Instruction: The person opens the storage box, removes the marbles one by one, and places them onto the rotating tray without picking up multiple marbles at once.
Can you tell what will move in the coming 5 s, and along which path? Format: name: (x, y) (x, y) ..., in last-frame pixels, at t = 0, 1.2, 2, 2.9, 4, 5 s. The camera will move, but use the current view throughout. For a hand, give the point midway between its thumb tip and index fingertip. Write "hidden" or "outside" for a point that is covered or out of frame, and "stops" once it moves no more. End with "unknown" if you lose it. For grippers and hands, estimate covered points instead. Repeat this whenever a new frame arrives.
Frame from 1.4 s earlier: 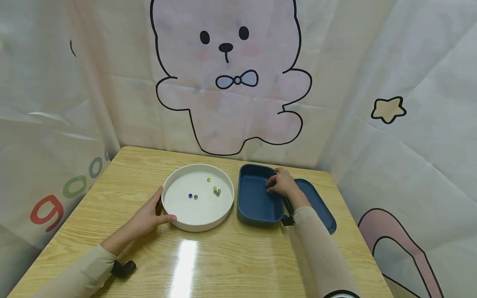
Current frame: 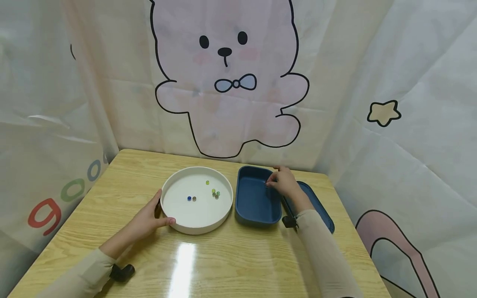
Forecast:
blue glass marble: hidden (245, 168) (216, 173) (200, 198) stops
right hand: (271, 185) (248, 169) (218, 173) (217, 173) (264, 175) (269, 184)

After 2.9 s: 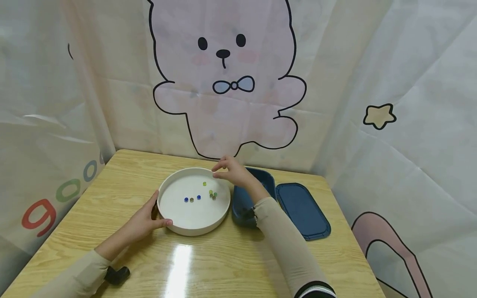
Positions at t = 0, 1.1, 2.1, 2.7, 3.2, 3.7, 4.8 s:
right hand: (215, 174) (262, 176) (266, 185) (266, 189) (267, 190) (267, 190) (268, 173)

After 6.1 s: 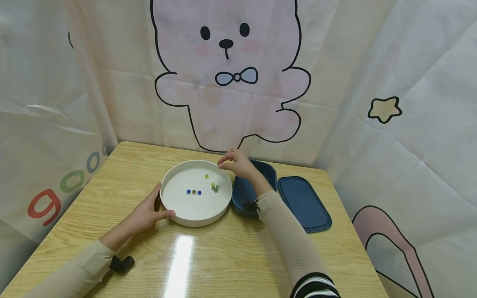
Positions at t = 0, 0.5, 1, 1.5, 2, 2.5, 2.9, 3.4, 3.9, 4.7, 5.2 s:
brown glass marble: (219, 166) (203, 170) (199, 188) stops
right hand: (221, 165) (202, 172) (206, 169) (232, 164) (257, 166) (264, 173) (266, 174) (267, 176) (267, 179) (270, 180) (272, 171)

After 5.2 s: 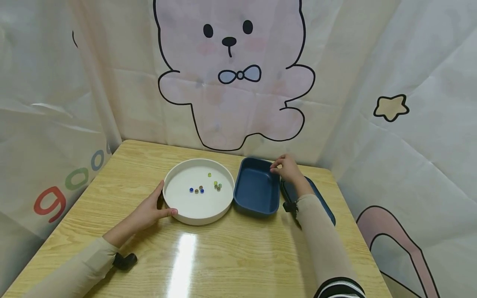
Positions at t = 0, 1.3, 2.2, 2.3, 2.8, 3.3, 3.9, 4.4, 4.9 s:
reddish-brown glass marble: (271, 169) (249, 158) (212, 165) (209, 168) (201, 176) (201, 181) (202, 188) stops
right hand: (275, 170) (251, 158) (213, 165) (210, 168) (204, 176) (206, 174) (227, 167) (248, 171) (262, 177)

